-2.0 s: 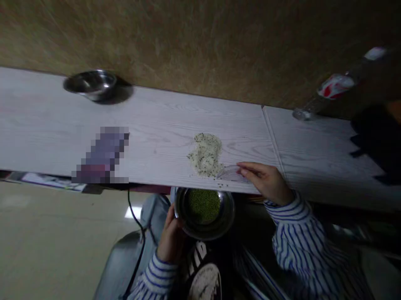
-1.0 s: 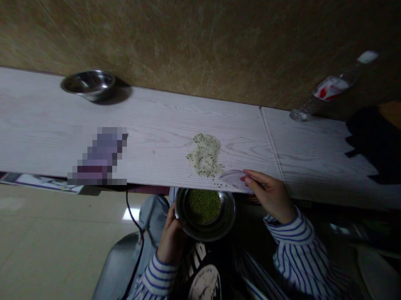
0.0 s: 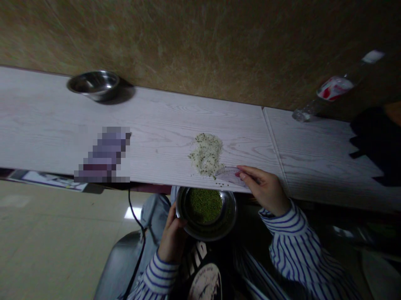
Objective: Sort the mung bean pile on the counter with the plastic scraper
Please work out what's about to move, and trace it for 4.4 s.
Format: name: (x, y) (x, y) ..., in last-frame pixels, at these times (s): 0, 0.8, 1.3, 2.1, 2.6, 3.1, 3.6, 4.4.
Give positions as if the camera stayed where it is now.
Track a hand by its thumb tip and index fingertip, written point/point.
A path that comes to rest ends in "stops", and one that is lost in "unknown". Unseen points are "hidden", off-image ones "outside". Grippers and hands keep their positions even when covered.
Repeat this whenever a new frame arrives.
clear plastic scraper: (229, 175) (225, 177) (219, 183) (209, 172) (216, 154) (219, 159) (221, 165) (231, 174)
right hand: (240, 174)/(234, 169) (235, 175)/(229, 170) (229, 181)/(222, 175) (222, 172)/(214, 166) (227, 152)/(221, 146) (231, 158)/(225, 151) (232, 165)/(225, 158) (242, 173)/(236, 167)

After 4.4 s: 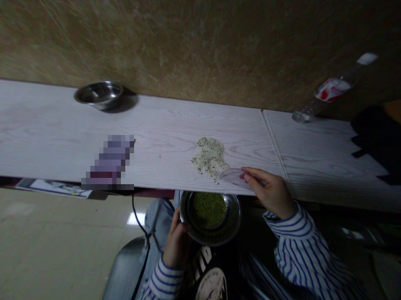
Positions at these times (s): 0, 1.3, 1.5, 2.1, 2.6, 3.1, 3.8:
clear plastic scraper: (234, 177) (232, 179) (229, 179) (229, 176) (227, 181) (225, 182) (223, 184)
right hand: (244, 176)/(238, 169) (243, 178)/(237, 172) (240, 178)/(234, 173) (239, 175)/(233, 169) (239, 179)/(233, 173) (236, 179)/(230, 174) (234, 182)/(228, 177)

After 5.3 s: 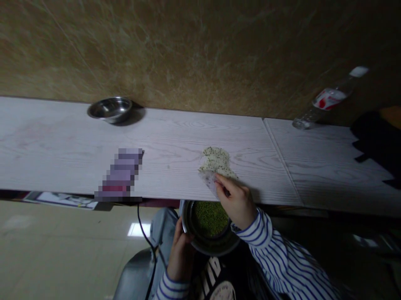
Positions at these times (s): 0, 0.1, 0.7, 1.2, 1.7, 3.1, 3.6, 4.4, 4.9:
clear plastic scraper: (212, 182) (216, 178) (207, 165) (230, 163) (241, 161) (243, 165) (246, 160) (248, 165) (245, 166)
steel bowl of mung beans: (212, 226) (212, 225) (204, 225) (202, 224) (211, 221) (217, 220) (213, 215) (215, 227) (215, 227)
left hand: (193, 231)/(189, 211) (193, 231)/(190, 211) (184, 234)/(181, 210) (181, 229)/(180, 206) (193, 225)/(190, 203) (199, 212)/(197, 199) (198, 217)/(194, 194) (190, 216)/(193, 202) (192, 214)/(194, 202)
right hand: (217, 184)/(210, 175) (223, 181)/(216, 173) (214, 169)/(208, 161) (236, 169)/(238, 160) (247, 166)/(250, 159) (247, 171)/(251, 164) (248, 168)/(252, 160) (253, 173)/(255, 163) (253, 173)/(255, 162)

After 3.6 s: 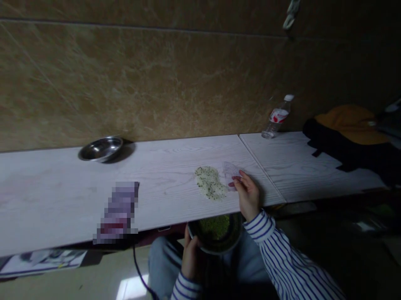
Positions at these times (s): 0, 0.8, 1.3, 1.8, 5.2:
clear plastic scraper: (232, 173) (234, 177) (232, 178) (234, 180) (213, 188)
steel bowl of mung beans: (215, 232) (219, 245) (219, 245) (219, 247) (217, 244)
left hand: (201, 238)/(193, 216) (193, 238)/(193, 224) (195, 236)/(194, 224) (193, 238)/(195, 225) (192, 233)/(192, 223)
right hand: (234, 180)/(237, 172) (239, 183)/(240, 174) (239, 183)/(239, 174) (240, 182)/(236, 175) (222, 184)/(215, 181)

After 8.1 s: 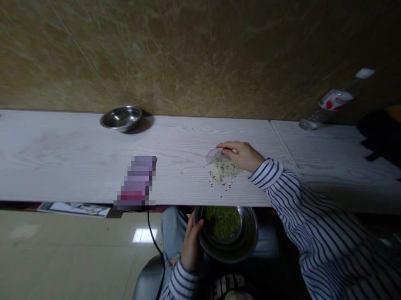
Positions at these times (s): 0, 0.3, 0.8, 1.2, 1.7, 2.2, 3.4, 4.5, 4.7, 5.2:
clear plastic scraper: (216, 156) (210, 160) (216, 160) (219, 168) (217, 164) (224, 173) (209, 175) (230, 179) (234, 184) (244, 177)
right hand: (223, 151)/(214, 148) (216, 154)/(206, 152) (222, 155)/(213, 152) (224, 163)/(214, 161) (225, 158)/(216, 155) (230, 166)/(221, 163) (215, 168)/(204, 167) (236, 174)/(226, 170) (241, 179)/(231, 175) (255, 176)/(247, 168)

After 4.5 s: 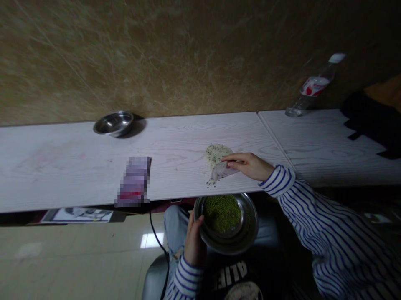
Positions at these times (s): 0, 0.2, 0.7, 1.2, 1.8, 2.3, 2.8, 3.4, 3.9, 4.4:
clear plastic scraper: (222, 170) (226, 174) (236, 166) (233, 172) (230, 169) (228, 173) (231, 175) (228, 175) (228, 171) (226, 176)
right hand: (227, 164)/(218, 162) (232, 168)/(222, 166) (245, 165)/(238, 159) (242, 169)/(235, 163) (238, 167)/(232, 160) (238, 171)/(230, 165) (240, 173)/(232, 168) (237, 172)/(229, 167) (236, 167)/(228, 162) (235, 172)/(227, 168)

